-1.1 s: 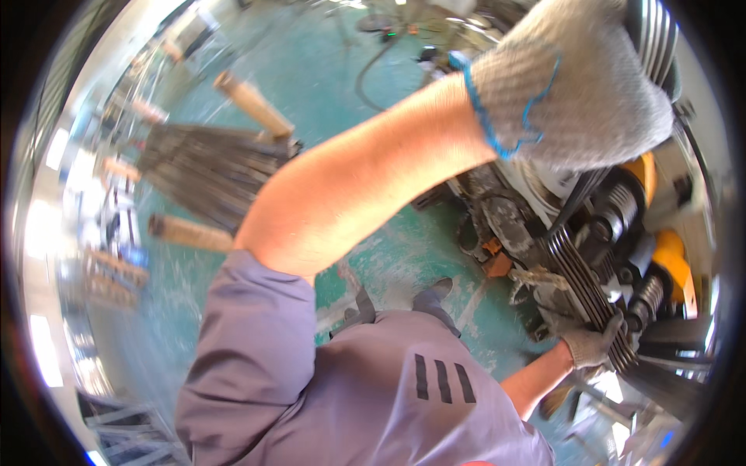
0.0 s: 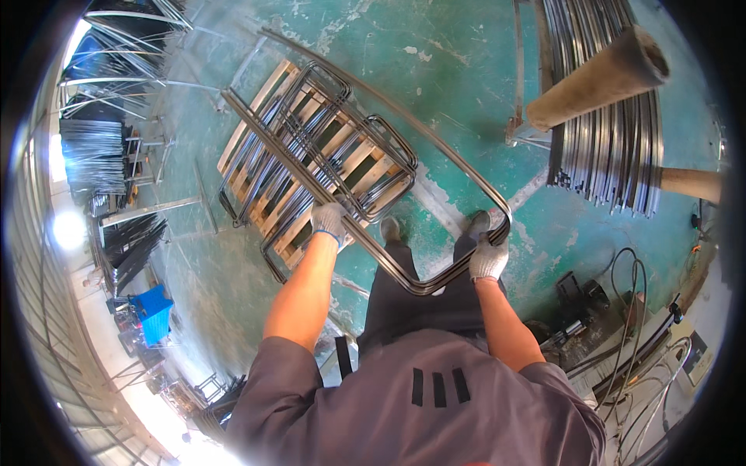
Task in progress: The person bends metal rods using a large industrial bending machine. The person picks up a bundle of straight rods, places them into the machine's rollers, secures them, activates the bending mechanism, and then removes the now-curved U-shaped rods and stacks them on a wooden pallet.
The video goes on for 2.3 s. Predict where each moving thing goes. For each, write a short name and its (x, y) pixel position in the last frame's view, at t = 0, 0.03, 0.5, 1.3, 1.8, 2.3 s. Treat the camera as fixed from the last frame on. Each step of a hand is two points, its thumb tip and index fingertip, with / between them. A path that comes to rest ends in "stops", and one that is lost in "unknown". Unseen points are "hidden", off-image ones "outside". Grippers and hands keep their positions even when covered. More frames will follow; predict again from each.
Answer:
bundle of U-shaped metal rods: (317, 189) (317, 189) (314, 166) (339, 157) (382, 146) (402, 159)
left hand: (344, 209)/(337, 194) (341, 209)/(334, 195) (325, 187)/(320, 178) (355, 211)/(357, 204) (427, 206)/(429, 192) (490, 237)/(491, 223)
right hand: (482, 231)/(489, 227) (476, 228)/(484, 223) (416, 203)/(421, 205) (416, 196)/(433, 194) (626, 173)/(647, 190) (622, 183)/(625, 186)

